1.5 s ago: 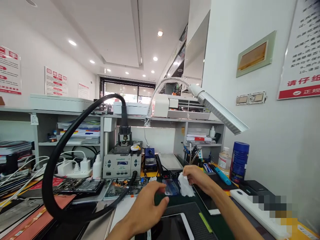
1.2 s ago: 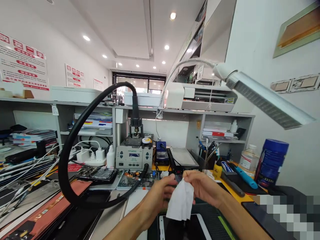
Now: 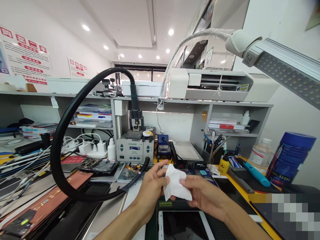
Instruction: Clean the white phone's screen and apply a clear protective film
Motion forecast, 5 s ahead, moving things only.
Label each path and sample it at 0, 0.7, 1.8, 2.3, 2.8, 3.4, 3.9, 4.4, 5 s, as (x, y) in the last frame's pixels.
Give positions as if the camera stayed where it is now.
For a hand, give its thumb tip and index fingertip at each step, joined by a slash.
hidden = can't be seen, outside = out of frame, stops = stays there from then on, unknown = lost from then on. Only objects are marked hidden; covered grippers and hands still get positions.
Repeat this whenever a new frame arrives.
white cleaning wipe: (175, 184) (182, 187) (180, 184) (179, 185) (179, 185) (178, 193) (183, 195) (183, 193) (179, 187)
left hand: (172, 179)/(167, 161) (163, 165)/(183, 183) (168, 185)/(172, 179) (164, 179)/(168, 176) (174, 180)/(173, 183) (181, 179)/(176, 189) (179, 177)/(184, 192) (181, 187)/(176, 191) (175, 185)/(172, 190)
right hand: (180, 179)/(178, 182) (185, 179)/(180, 178) (185, 181)/(183, 177) (185, 181)/(182, 177) (185, 178)/(182, 177) (179, 182)/(180, 190) (178, 182)/(179, 193) (179, 182)/(176, 189) (177, 186)/(174, 184)

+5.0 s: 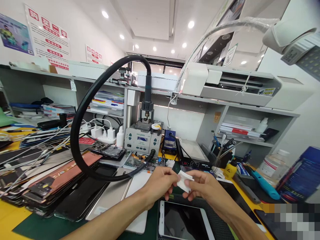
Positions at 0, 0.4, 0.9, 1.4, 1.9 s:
white cleaning wipe: (185, 182) (184, 183) (185, 184) (186, 191) (208, 229)
left hand: (180, 179)/(177, 183) (180, 176)/(180, 183) (183, 184)/(180, 183) (181, 188)/(181, 186) (179, 209)/(180, 210)
right hand: (183, 181)/(179, 178) (185, 182)/(180, 182) (183, 181)/(181, 185) (185, 189)/(185, 190) (201, 223)/(213, 229)

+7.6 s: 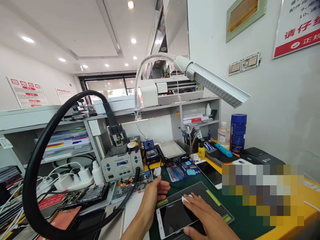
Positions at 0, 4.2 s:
white cleaning wipe: (185, 198) (173, 197)
right hand: (188, 224)/(181, 200) (170, 215)/(169, 200)

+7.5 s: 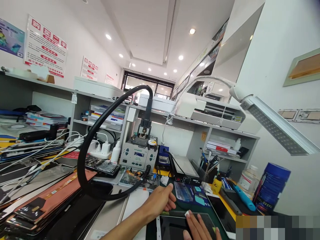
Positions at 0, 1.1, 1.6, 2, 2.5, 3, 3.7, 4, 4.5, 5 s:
white cleaning wipe: hidden hidden hidden hidden hidden (182, 216) (195, 225) (197, 225) (196, 222) (191, 219)
left hand: (177, 181)/(176, 203) (178, 183)/(177, 204) (178, 183)/(177, 204) (174, 180)/(175, 203) (174, 180)/(176, 202) (177, 183)/(177, 202) (175, 185)/(177, 203) (176, 186)/(177, 204) stops

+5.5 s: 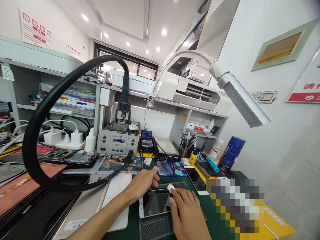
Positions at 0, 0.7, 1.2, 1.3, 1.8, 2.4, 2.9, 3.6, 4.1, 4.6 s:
white cleaning wipe: (170, 189) (171, 189) (176, 202) (176, 204) (176, 206) (162, 211) (139, 214) (149, 199) (156, 190) (171, 189)
right hand: (171, 199)/(167, 190) (169, 200)/(168, 187) (176, 221)/(172, 201) (175, 226)/(172, 204) (175, 230)/(172, 205) (162, 238)/(158, 210) outside/(132, 215) (130, 208)/(132, 191) (152, 204)/(153, 188) (170, 201)/(169, 187)

